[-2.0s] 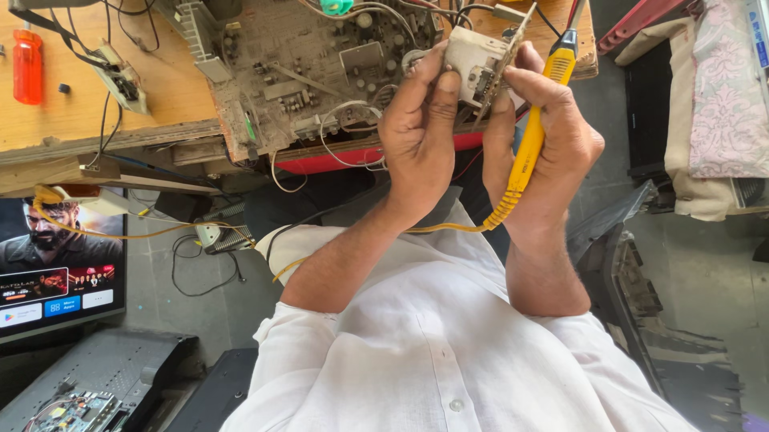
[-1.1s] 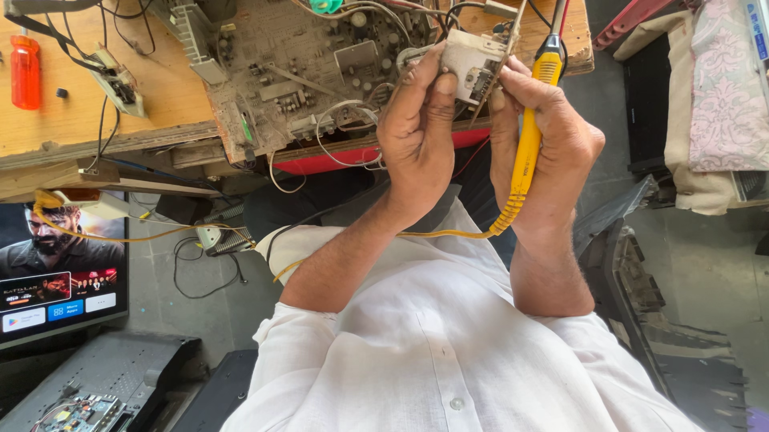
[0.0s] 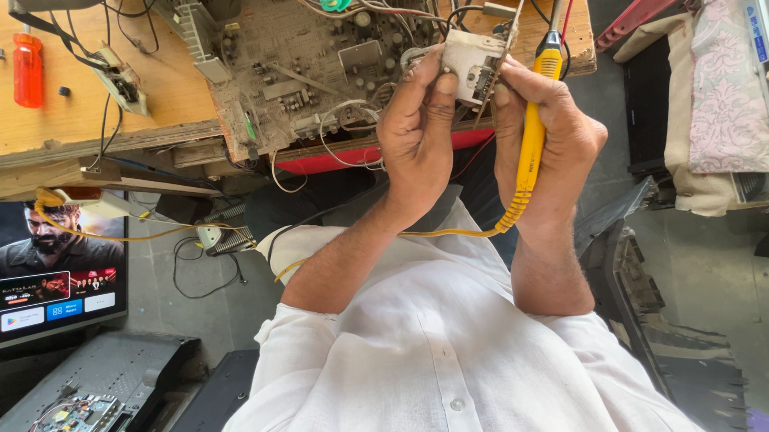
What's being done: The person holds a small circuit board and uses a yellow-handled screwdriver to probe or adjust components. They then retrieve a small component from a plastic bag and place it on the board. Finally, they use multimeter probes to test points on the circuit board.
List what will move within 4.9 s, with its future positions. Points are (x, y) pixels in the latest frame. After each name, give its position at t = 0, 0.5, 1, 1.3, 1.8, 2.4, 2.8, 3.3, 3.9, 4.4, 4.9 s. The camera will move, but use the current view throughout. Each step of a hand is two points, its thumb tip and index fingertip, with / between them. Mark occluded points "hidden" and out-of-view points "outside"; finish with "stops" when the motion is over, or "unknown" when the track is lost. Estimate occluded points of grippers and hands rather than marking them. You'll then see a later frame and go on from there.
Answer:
small green circuit board with white socket: (484, 65) (479, 68) (497, 77) (514, 96) (509, 93) (516, 90) (518, 102) (518, 95) (521, 94) (515, 111) (516, 119)
yellow-handled soldering iron: (537, 114) (528, 118) (555, 125) (642, 125) (746, 174) (676, 175) (622, 156) (626, 151) (627, 151) outside (719, 289)
left hand: (449, 89)/(449, 56) (445, 89)/(443, 58) (455, 98)/(466, 68) (454, 90)/(470, 61) (446, 91)/(459, 56) (459, 99)/(452, 46) (454, 121)/(456, 54) (462, 133)/(450, 53) (465, 131)/(453, 60) (461, 150)/(446, 80) (469, 162)/(446, 92)
right hand: (500, 84)/(506, 70) (499, 84)/(505, 70) (522, 89)/(535, 80) (627, 80)/(638, 66) (758, 140)/(745, 151) (589, 177)/(655, 127) (511, 167)/(586, 134) (514, 162)/(584, 130) (518, 156)/(588, 128) outside (750, 311)/(731, 256)

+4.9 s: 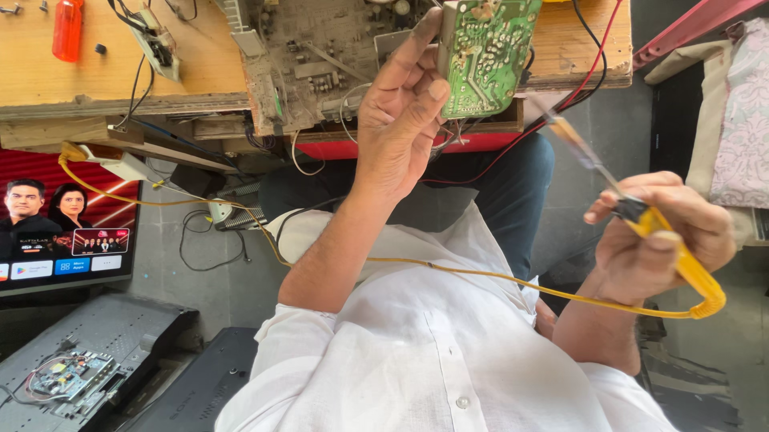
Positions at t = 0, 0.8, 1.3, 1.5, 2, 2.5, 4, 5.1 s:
small green circuit board with white socket: (487, 58) (487, 60) (490, 62) (491, 61) (486, 60) (484, 59) (461, 56) (451, 54)
yellow-handled soldering iron: (649, 224) (599, 223) (591, 221) (589, 219) (582, 218) (579, 219) (577, 217) (595, 225)
left hand: (444, 93)/(430, 30) (447, 96)/(431, 33) (456, 103)/(435, 35) (457, 101)/(436, 35) (453, 100)/(429, 33) (452, 100)/(428, 33) (417, 80)/(408, 21) (405, 82)/(399, 29)
right hand: (668, 239)/(663, 198) (571, 233)/(601, 199) (555, 228)/(586, 207) (554, 226)/(585, 209) (547, 224)/(578, 213) (546, 216)/(571, 211) (542, 227)/(571, 205) (583, 235)/(598, 202)

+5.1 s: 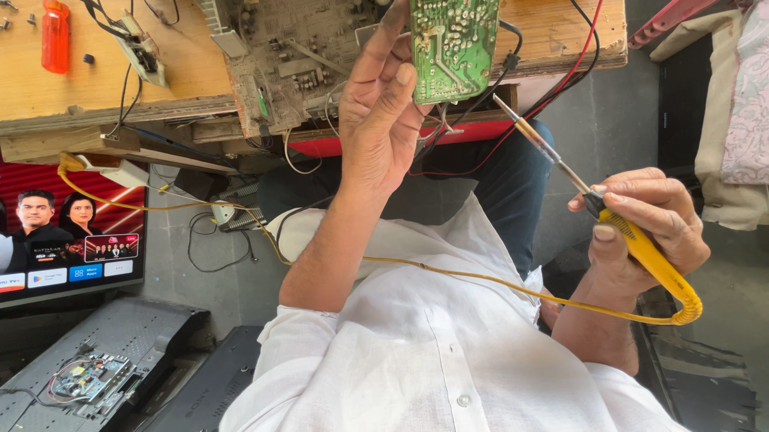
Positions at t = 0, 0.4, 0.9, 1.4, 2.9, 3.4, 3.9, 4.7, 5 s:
small green circuit board with white socket: (454, 46) (455, 45) (453, 46) (451, 49) (450, 60) (453, 64) (456, 64) (458, 66) (488, 82)
yellow-handled soldering iron: (610, 220) (610, 220) (615, 223) (617, 223) (612, 213) (611, 213) (621, 213) (625, 211) (641, 215)
left hand: (407, 76)/(398, 21) (407, 77)/(401, 16) (406, 78)/(401, 17) (404, 80)/(401, 19) (407, 90)/(406, 36) (410, 91)/(409, 39) (414, 94)/(411, 39) (416, 100)/(411, 44) (473, 131)/(445, 71)
right hand: (597, 230)/(613, 195) (599, 232)/(610, 197) (607, 234)/(618, 198) (609, 234)/(619, 198) (610, 223)/(614, 187) (611, 219)/(617, 187) (625, 218)/(624, 188) (630, 218)/(627, 188) (650, 224)/(648, 192)

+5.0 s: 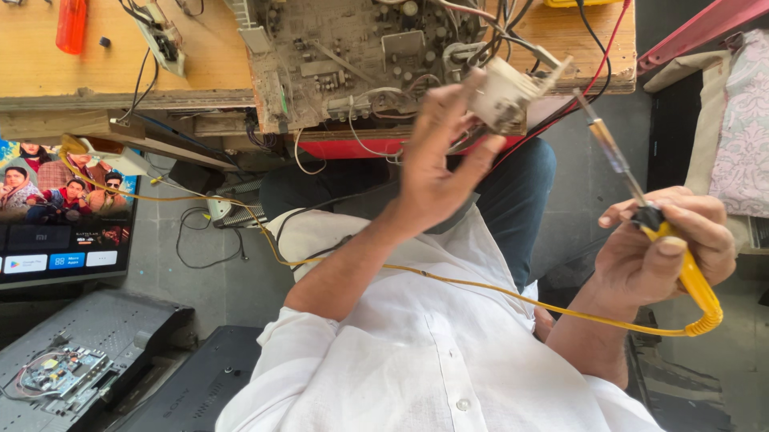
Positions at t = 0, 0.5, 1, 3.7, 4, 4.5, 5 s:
small green circuit board with white socket: (514, 94) (528, 116) stops
yellow-handled soldering iron: (661, 234) (690, 238) (460, 201) hidden hidden hidden hidden
red-fronted wooden drawer: (384, 146) (384, 146) (384, 146) (384, 146) (384, 146) (396, 143) (414, 148)
left hand: (494, 143)/(470, 81) (527, 165)/(516, 107) (424, 202)/(411, 185) outside (102, 175)/(122, 178) (371, 171)/(366, 153) (384, 157)/(378, 130)
right hand: (672, 244)/(667, 211) (714, 246)/(702, 220) (441, 209)/(464, 169) (390, 200)/(388, 191) (379, 208)/(383, 206) (461, 185)/(470, 188) (505, 160)/(502, 141)

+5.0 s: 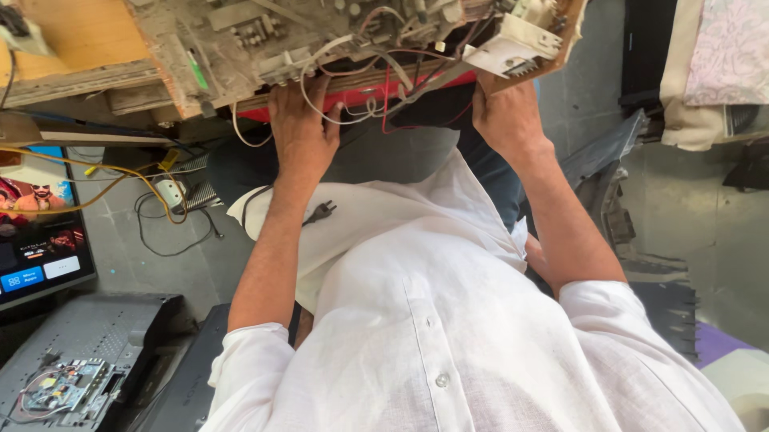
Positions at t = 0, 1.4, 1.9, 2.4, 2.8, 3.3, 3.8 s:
red-fronted wooden drawer: (373, 94) (375, 113) (371, 113) (374, 111) (373, 111) stops
left hand: (338, 106)/(324, 74) (334, 141)/(328, 120) (336, 141)/(329, 119) (336, 137)/(329, 116) (335, 135)/(329, 115) (334, 132)/(328, 115) (329, 130)/(321, 115)
right hand: (481, 88)/(476, 65) (464, 53)/(462, 37) (436, 53)/(441, 44) (438, 54)/(439, 39) (437, 49)/(434, 31) (459, 50)/(451, 37) (459, 47)/(464, 44)

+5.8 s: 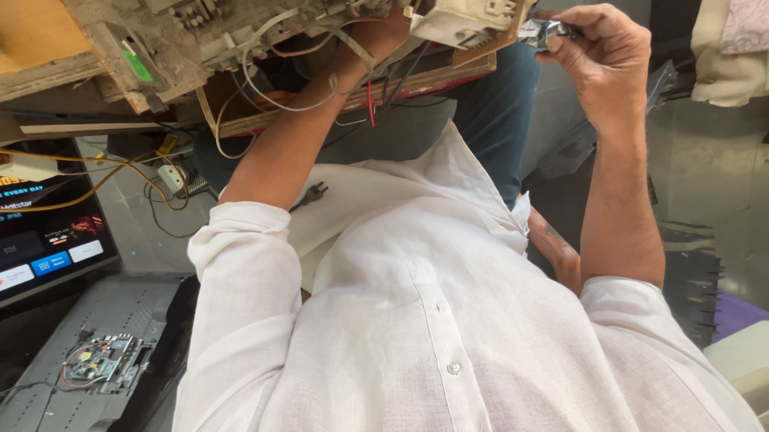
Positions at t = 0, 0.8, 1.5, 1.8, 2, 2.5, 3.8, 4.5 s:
clear plastic bag of components: hidden (387, 47) (346, 71) (383, 101) (406, 125) (434, 109) (450, 109) (464, 92)
left hand: (425, 4)/outside (375, 32)/(384, 21) (332, 70)/(335, 60) (367, 107)/(368, 94) (401, 123)/(402, 111) (419, 140)/(422, 129) (420, 125)/(423, 116) (435, 116)/(447, 121)
right hand: (548, 41)/(553, 29) (490, 43)/(480, 28) (454, 16)/(450, 15) (450, 74)/(449, 63) (421, 121)/(420, 112) (481, 90)/(463, 109) (507, 90)/(480, 114) (494, 107)/(499, 109)

